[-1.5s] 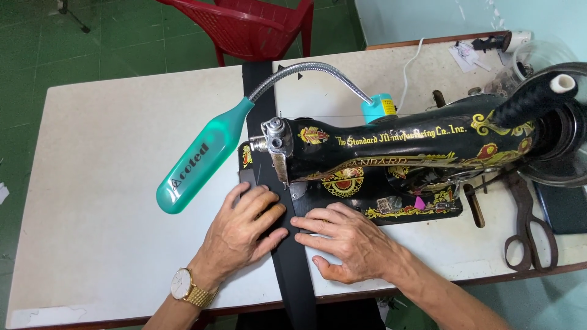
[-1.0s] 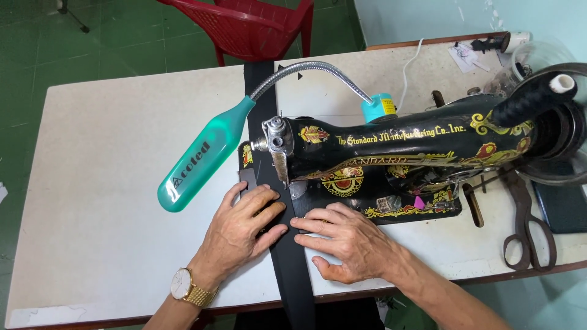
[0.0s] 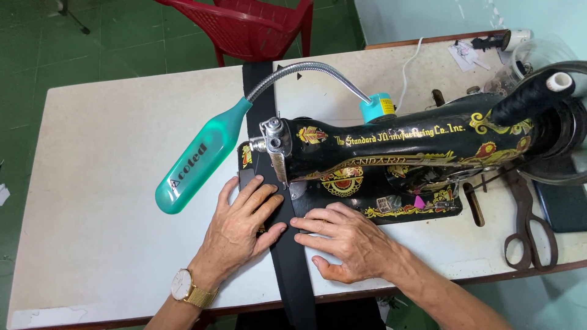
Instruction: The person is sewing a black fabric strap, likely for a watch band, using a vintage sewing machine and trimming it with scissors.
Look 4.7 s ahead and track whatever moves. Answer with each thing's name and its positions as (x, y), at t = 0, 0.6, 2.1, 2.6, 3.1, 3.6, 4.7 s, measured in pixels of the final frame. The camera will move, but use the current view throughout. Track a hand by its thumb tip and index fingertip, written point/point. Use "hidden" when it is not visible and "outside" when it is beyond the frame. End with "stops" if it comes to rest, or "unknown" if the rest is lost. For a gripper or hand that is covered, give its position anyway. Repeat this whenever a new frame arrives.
black fabric strap: (277, 192) (276, 189) (274, 184) (272, 180) (271, 179) (270, 176) (266, 173)
left hand: (284, 223)/(282, 198) (286, 225)/(282, 206) (284, 220)/(279, 192) (290, 233)/(287, 207) stops
right hand: (314, 254)/(297, 238) (314, 255)/(297, 237) (315, 254)/(298, 241) (314, 254)/(298, 239) (316, 254)/(300, 245) (316, 254)/(300, 244) (453, 194)/(431, 208)

